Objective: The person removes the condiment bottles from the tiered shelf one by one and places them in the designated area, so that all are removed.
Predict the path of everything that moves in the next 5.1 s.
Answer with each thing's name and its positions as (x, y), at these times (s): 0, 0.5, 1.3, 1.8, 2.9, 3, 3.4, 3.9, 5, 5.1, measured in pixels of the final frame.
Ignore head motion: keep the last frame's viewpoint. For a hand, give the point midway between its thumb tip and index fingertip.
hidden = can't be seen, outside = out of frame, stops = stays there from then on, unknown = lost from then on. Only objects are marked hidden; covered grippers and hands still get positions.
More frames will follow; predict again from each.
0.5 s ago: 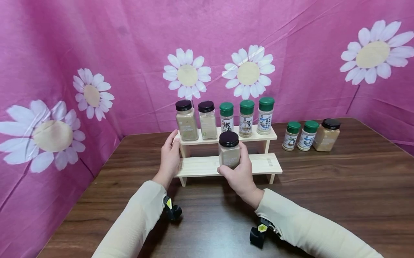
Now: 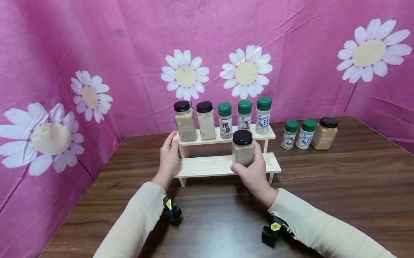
square black-lidded jar of gray-brown spice: (243, 149) (256, 147) (287, 144) (305, 144) (303, 148) (303, 148) (302, 148) (302, 149) (305, 156) (305, 156)
right hand: (244, 153) (257, 151) (285, 149) (302, 147) (303, 154) (303, 155) (304, 153) (306, 151) (291, 105) (286, 105)

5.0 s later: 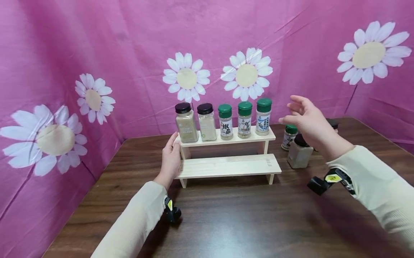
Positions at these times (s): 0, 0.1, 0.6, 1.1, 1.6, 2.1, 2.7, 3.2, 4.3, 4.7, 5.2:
green-capped bottle with blue and white label: (263, 117) (263, 117) (263, 117) (263, 118) (272, 115) (297, 110) (325, 114) (329, 132) (319, 148) (319, 149) (322, 151)
right hand: (291, 106) (286, 106) (270, 116) (266, 119) (276, 116) (299, 110) (326, 113) (330, 134) (319, 155) (323, 152) (333, 122)

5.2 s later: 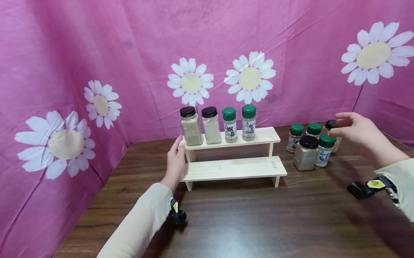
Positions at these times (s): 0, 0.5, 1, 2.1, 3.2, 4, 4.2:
tall green-capped bottle with white label: (248, 123) (248, 123) (248, 123) (250, 123) (273, 106) (327, 106) (339, 111)
right hand: (338, 123) (305, 100) (266, 111) (253, 120) (277, 103) (332, 102) (345, 105)

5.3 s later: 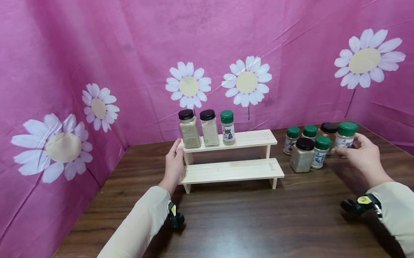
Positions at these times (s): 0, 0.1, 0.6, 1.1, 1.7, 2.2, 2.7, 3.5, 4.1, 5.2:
tall green-capped bottle with white label: (343, 140) (341, 143) (337, 151) stops
right hand: (346, 142) (342, 145) (339, 155) (339, 156) (358, 136) (336, 111) (298, 111) (250, 125) (235, 126) (235, 126)

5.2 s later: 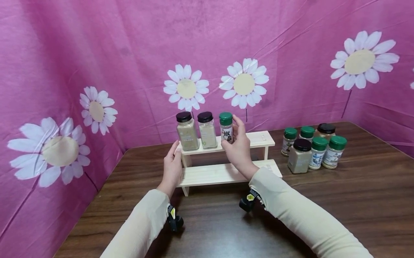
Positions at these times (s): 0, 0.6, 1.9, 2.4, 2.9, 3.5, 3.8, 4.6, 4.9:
short green-capped bottle with bold black characters: (226, 129) (233, 133) (278, 150) (299, 157) (308, 166) (311, 172) stops
right hand: (233, 128) (238, 133) (287, 149) (307, 156) (315, 165) (314, 173) (315, 173) (320, 129) (299, 117)

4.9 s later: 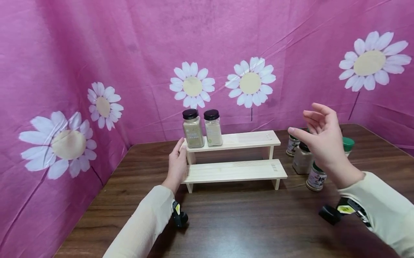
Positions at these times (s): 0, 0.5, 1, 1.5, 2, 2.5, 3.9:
right hand: (307, 117) (272, 109) (239, 114) (221, 124) (216, 127) (216, 128) (216, 121)

